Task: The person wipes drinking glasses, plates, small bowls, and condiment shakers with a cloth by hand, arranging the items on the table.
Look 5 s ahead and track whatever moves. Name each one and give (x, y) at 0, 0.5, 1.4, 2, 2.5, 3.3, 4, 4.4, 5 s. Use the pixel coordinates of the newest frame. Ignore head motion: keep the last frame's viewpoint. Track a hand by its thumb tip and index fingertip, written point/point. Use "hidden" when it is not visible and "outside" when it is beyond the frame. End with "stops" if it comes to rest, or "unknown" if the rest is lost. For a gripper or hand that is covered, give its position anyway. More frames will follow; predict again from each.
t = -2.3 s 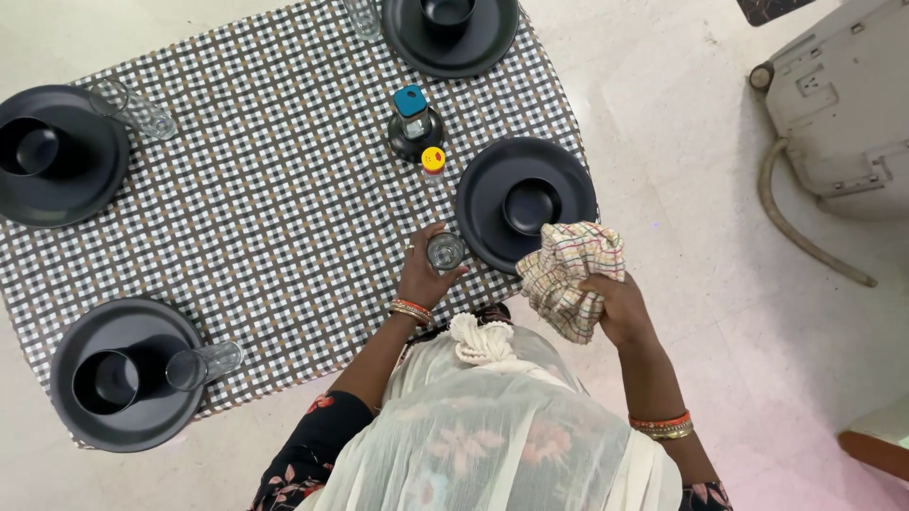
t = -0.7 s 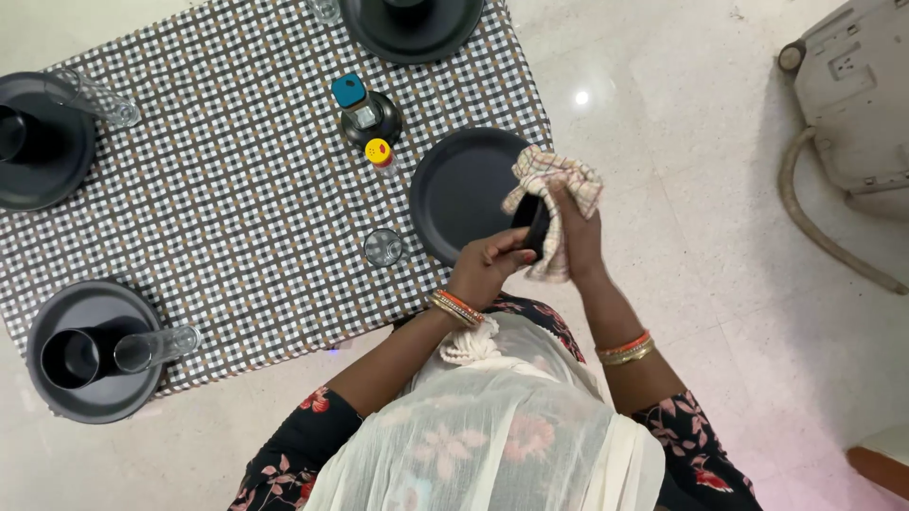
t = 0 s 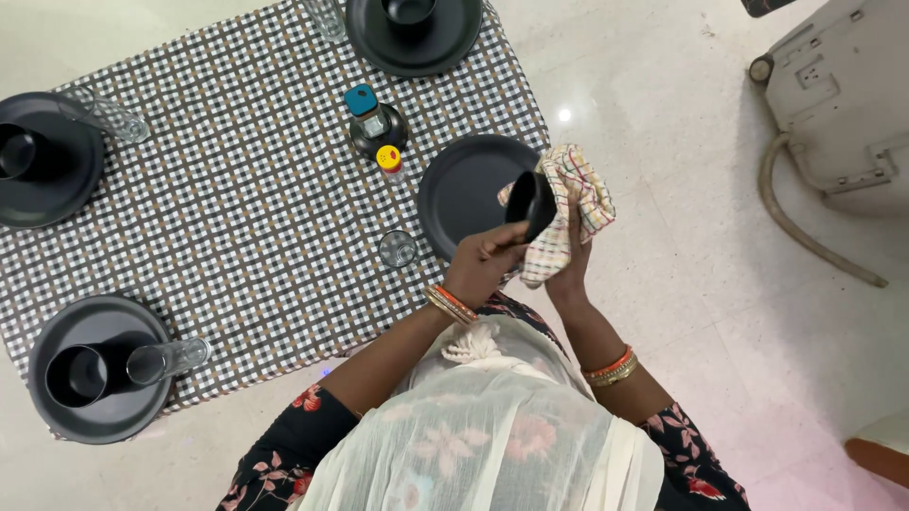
checkered cloth: (568, 206) (529, 212) (445, 218) (506, 202) (529, 181) (558, 192) (547, 192) (535, 203) (536, 181)
small black bowl: (530, 206) (489, 199) (480, 203) (474, 206) (512, 212) (544, 209) (517, 204) (498, 204) (509, 207)
left hand: (525, 249)/(534, 223) (473, 228)/(483, 201) (443, 225)/(460, 203) (468, 221)/(475, 197) (502, 244)/(510, 218) (525, 262)/(537, 234) (520, 253)/(525, 227) (496, 224)/(502, 201) (501, 237)/(508, 213)
right hand: (563, 212)/(558, 193) (511, 226)/(516, 209) (424, 262)/(419, 217) (497, 226)/(506, 185) (537, 162)/(515, 163) (591, 174)/(566, 169) (541, 201)/(548, 164) (531, 212)/(533, 181) (534, 175)/(519, 165)

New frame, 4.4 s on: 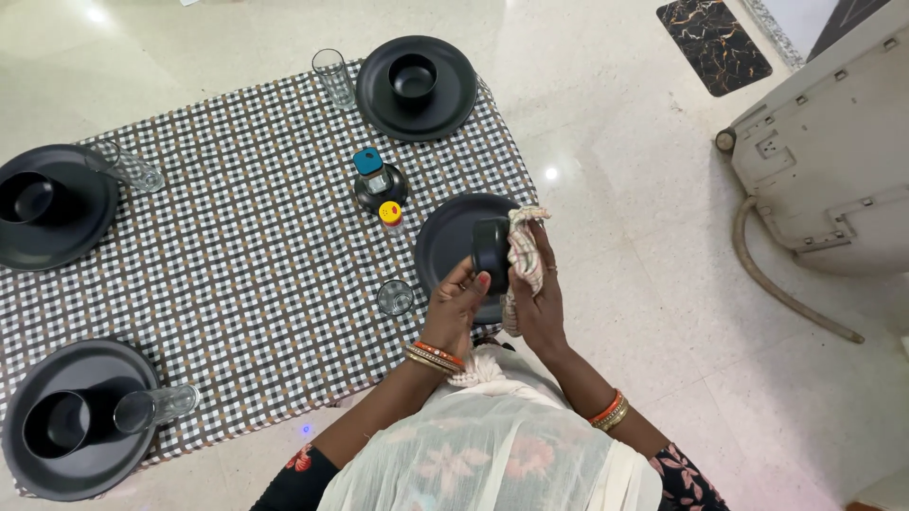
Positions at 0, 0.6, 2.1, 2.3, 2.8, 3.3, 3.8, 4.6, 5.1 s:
checkered cloth: (524, 255) (524, 236) (545, 251) (513, 291) (535, 284) (512, 289) (492, 274) (495, 290) (503, 276)
small black bowl: (490, 255) (500, 259) (526, 259) (535, 259) (501, 250) (486, 268) (473, 266) (475, 273) (467, 278)
left hand: (488, 274)/(494, 253) (493, 286)/(499, 264) (508, 308)/(524, 283) (512, 296)/(523, 268) (484, 260)/(472, 219) (482, 266)/(476, 228) (461, 249)/(474, 227) (462, 255)/(473, 231) (454, 247)/(478, 255)
right hand: (520, 264)/(522, 236) (522, 230)/(509, 221) (571, 228)/(546, 224) (564, 236)/(531, 235) (538, 247)/(526, 242) (506, 272)/(497, 257) (489, 291)/(482, 255) (479, 299)/(482, 255) (479, 290)/(472, 270)

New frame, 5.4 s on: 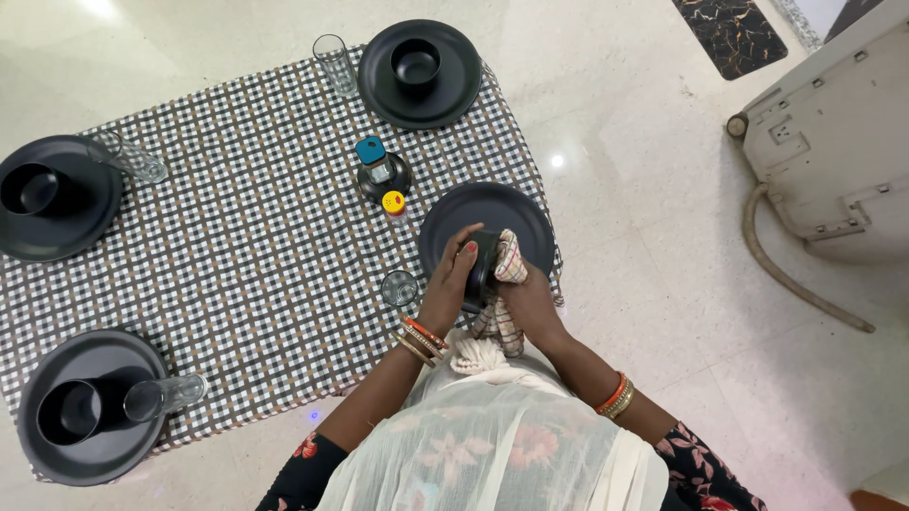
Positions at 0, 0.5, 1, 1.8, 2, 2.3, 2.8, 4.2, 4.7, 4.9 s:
checkered cloth: (504, 284) (511, 271) (491, 287) (499, 280) (497, 283) (510, 267) (488, 293) (625, 332) (625, 331) (631, 315)
small black bowl: (481, 267) (474, 269) (482, 264) (473, 270) (466, 271) (469, 267) (479, 263) (620, 283) (620, 282) (625, 267)
left hand: (469, 245)/(480, 228) (462, 240)/(485, 253) (467, 241)/(484, 233) (453, 244)/(476, 235) (449, 239)/(480, 261) (452, 238)/(475, 231) (454, 240)/(481, 241) (448, 246)/(431, 208) (448, 216)/(429, 205) (457, 222)/(438, 214)
right hand: (493, 283)/(487, 256) (488, 286)/(480, 265) (487, 309)/(480, 271) (480, 290)/(481, 263) (478, 313)/(468, 285) (498, 282)/(481, 253) (475, 319)/(476, 273) (627, 287)/(632, 278) (624, 289)/(626, 286) (619, 275)/(623, 274)

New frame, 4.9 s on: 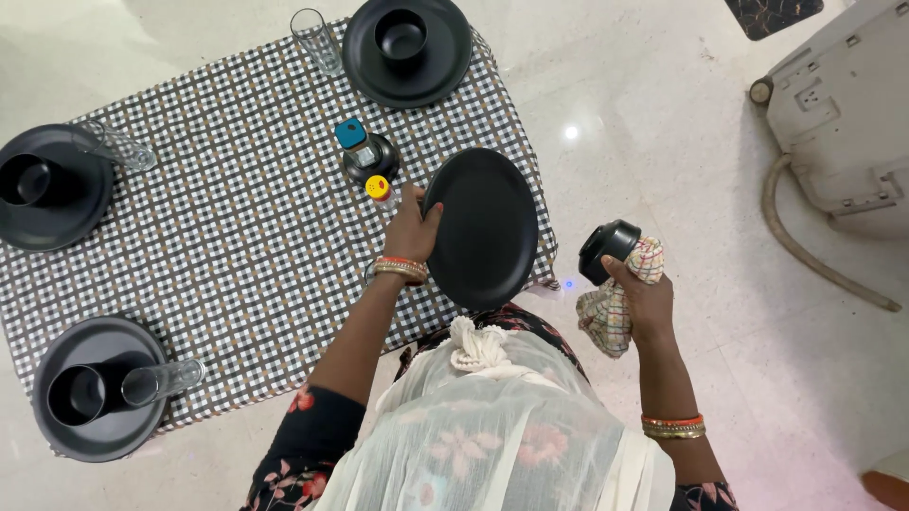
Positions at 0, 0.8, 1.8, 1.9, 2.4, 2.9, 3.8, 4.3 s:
checkered cloth: (616, 301) (520, 185) (552, 174) (579, 185) (532, 170) (494, 219) (525, 241) (500, 220)
small black bowl: (609, 251) (479, 157) (469, 162) stops
black plate: (480, 229) (374, 238) (522, 221) (513, 215) (523, 226) (501, 194) (489, 192) (509, 216)
left hand: (439, 205)/(420, 197) (303, 264)/(316, 287) (461, 214)/(474, 205) (456, 213)/(473, 218) (468, 220)/(471, 200) (434, 189)/(448, 179) (403, 191)/(416, 172) (431, 202)/(456, 205)
right hand: (604, 259)/(610, 258) (473, 179)/(475, 170) (505, 195)/(528, 143) (529, 189)/(561, 142) (485, 204)/(502, 145) (454, 261)/(462, 201) (484, 294)/(479, 235) (445, 262)/(458, 197)

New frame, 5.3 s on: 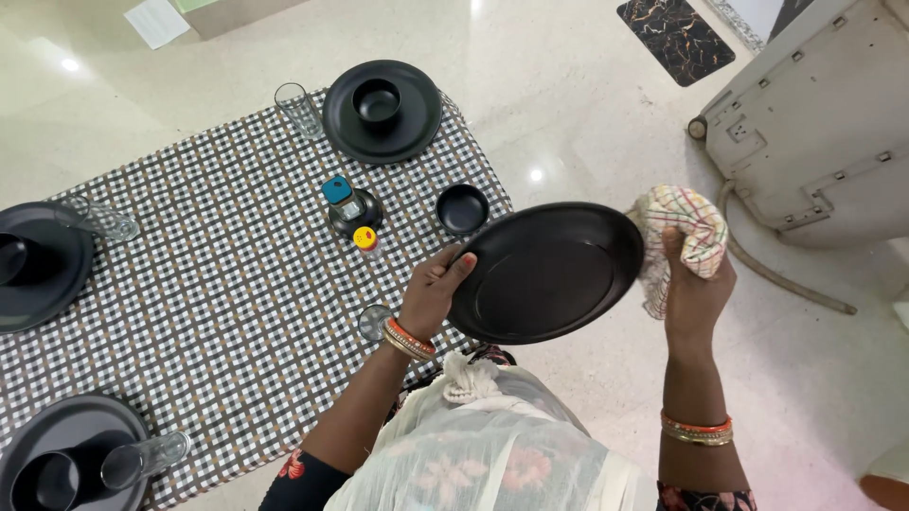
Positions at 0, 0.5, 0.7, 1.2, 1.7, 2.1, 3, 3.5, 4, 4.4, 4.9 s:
checkered cloth: (679, 238) (530, 257) (561, 201) (519, 260) (609, 221) (559, 234) (568, 209) (528, 277) (567, 204) (517, 271) (531, 193)
black plate: (545, 273) (529, 249) (528, 267) (512, 240) (533, 277) (531, 304) (526, 274) (494, 235) (520, 268) (483, 232) (492, 253)
left hand: (469, 256)/(483, 250) (474, 265)/(486, 246) (483, 277)/(485, 249) (470, 263)/(477, 238) (497, 313)/(503, 276) (491, 302)/(484, 321) (494, 287)/(498, 311) (455, 265)/(477, 283) (500, 291)/(513, 307) (451, 259)/(474, 276) (474, 280)/(482, 307)
right hand: (661, 234)/(669, 221) (484, 307)/(479, 256) (530, 217)/(543, 171) (489, 303)/(478, 257) (596, 188)/(585, 183) (512, 247)/(509, 221) (542, 225)/(541, 185) (505, 305)/(511, 260) (562, 216)/(571, 172) (496, 302)/(500, 259) (521, 203)/(531, 158)

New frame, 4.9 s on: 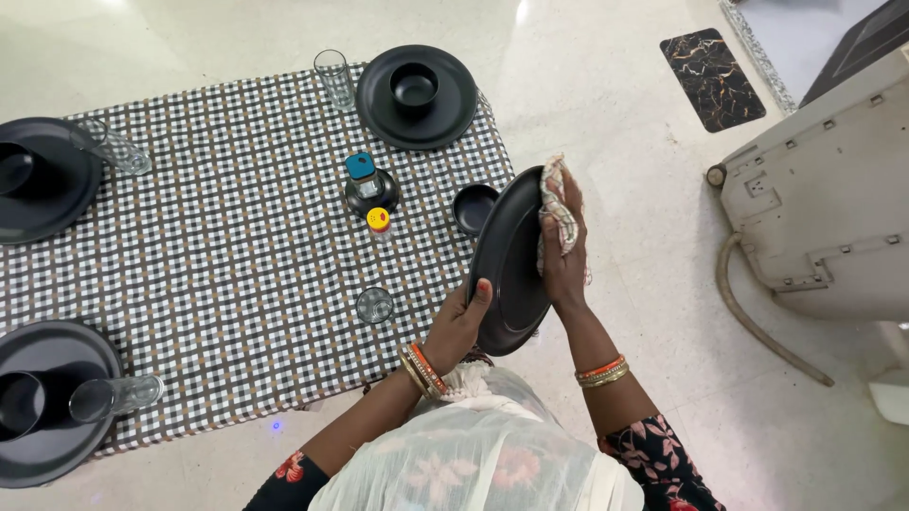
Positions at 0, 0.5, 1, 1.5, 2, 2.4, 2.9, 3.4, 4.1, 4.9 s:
checkered cloth: (560, 210) (518, 251) (550, 215) (548, 239) (634, 266) (575, 283) (549, 286) (541, 292) (578, 292) (584, 308)
small black bowl: (474, 209) (474, 209) (492, 207) (493, 210) (592, 210) (527, 239) (492, 255) (485, 266) stops
black plate: (513, 261) (507, 256) (443, 244) (453, 232) (485, 264) (480, 268) stops
left hand: (485, 284)/(486, 312) (479, 275)/(493, 275) (435, 300)/(432, 296) (456, 300)/(457, 258) (485, 335)/(514, 300) (478, 332)/(509, 303) (475, 335)/(492, 307) (469, 336)/(479, 318) (493, 341)/(501, 325) (486, 296)/(493, 286)
right hand: (548, 218)/(566, 176) (489, 284)/(481, 246) (503, 200)/(519, 190) (513, 234)/(500, 217) (604, 250)/(600, 229) (547, 286)/(534, 259) (518, 292)/(497, 271) (507, 295)/(490, 282) (607, 250)/(577, 243) (630, 270)/(602, 262)

